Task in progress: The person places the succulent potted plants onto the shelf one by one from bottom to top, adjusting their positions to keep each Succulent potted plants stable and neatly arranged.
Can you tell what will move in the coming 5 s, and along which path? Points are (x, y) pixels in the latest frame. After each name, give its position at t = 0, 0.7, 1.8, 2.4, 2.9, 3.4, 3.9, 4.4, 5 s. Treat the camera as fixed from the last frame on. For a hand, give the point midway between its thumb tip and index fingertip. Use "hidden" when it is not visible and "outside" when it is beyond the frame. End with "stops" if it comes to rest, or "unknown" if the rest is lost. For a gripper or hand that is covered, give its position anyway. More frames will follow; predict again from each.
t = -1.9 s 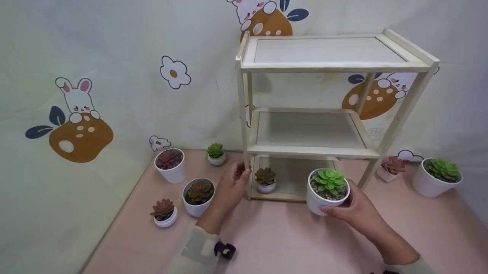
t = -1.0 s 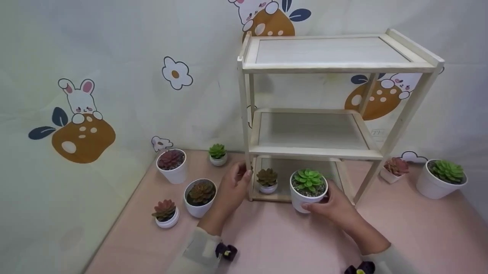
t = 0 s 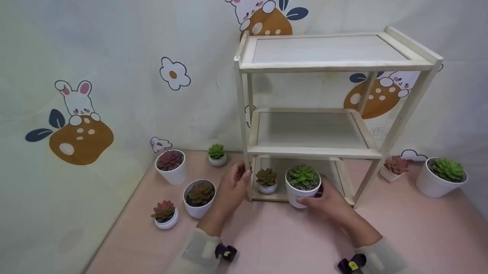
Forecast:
green succulent in round white pot: (303, 186) (299, 181) (295, 177) (293, 175) stops
right hand: (301, 188) (300, 184) (301, 185) (302, 188) (301, 187) (302, 188) (307, 188) (317, 185) (351, 174)

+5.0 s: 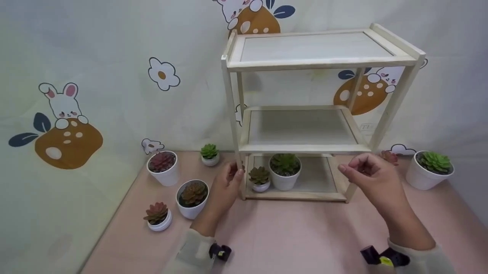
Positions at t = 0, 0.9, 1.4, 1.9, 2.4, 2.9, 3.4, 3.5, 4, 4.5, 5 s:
right hand: (341, 170) (420, 147) (437, 156) (438, 165) (434, 170) (427, 173) (427, 173) (426, 173) (426, 174) (425, 173) (420, 168)

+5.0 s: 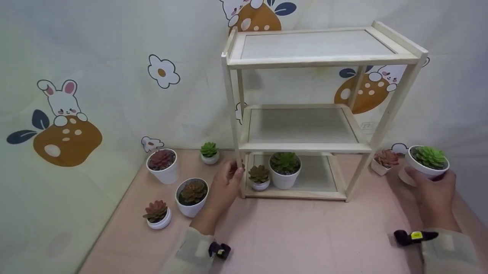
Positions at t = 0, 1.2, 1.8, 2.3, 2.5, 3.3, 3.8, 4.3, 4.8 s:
green succulent in round white pot: (424, 164) (419, 149) (413, 145) (404, 157) (402, 164) (376, 185) (356, 189) (340, 191) (332, 192)
right hand: (420, 167) (414, 152) (407, 146) (399, 160) (396, 168) (374, 188) (354, 189) (338, 193) (330, 194)

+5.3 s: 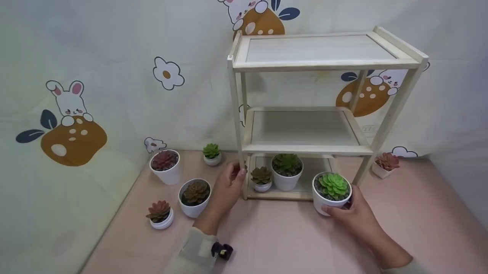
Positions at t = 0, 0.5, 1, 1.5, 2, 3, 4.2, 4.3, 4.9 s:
green succulent in round white pot: (331, 194) (331, 193) (328, 190) (326, 184) (324, 180) (319, 173) stops
right hand: (330, 197) (330, 196) (328, 193) (327, 188) (325, 184) (322, 182) (330, 185) (332, 186) (370, 174)

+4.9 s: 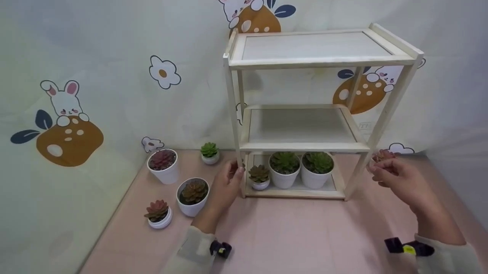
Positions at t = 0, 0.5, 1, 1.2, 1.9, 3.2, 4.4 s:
right hand: (367, 170) (385, 159) (397, 162) (397, 163) (387, 165) (381, 165) (382, 168)

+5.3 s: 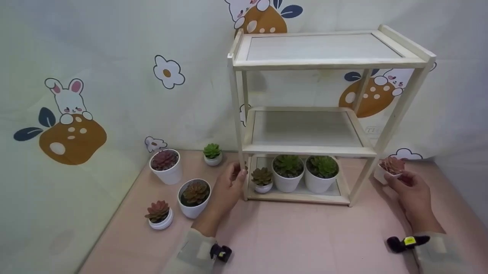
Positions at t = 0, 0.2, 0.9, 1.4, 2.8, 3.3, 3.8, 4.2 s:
pink succulent in square white pot: (389, 170) (388, 169) (388, 159) (396, 157) (402, 158) (383, 162) (366, 162) (342, 156)
right hand: (388, 175) (387, 174) (383, 168) (397, 164) (400, 163) (384, 165) (368, 167) (344, 160)

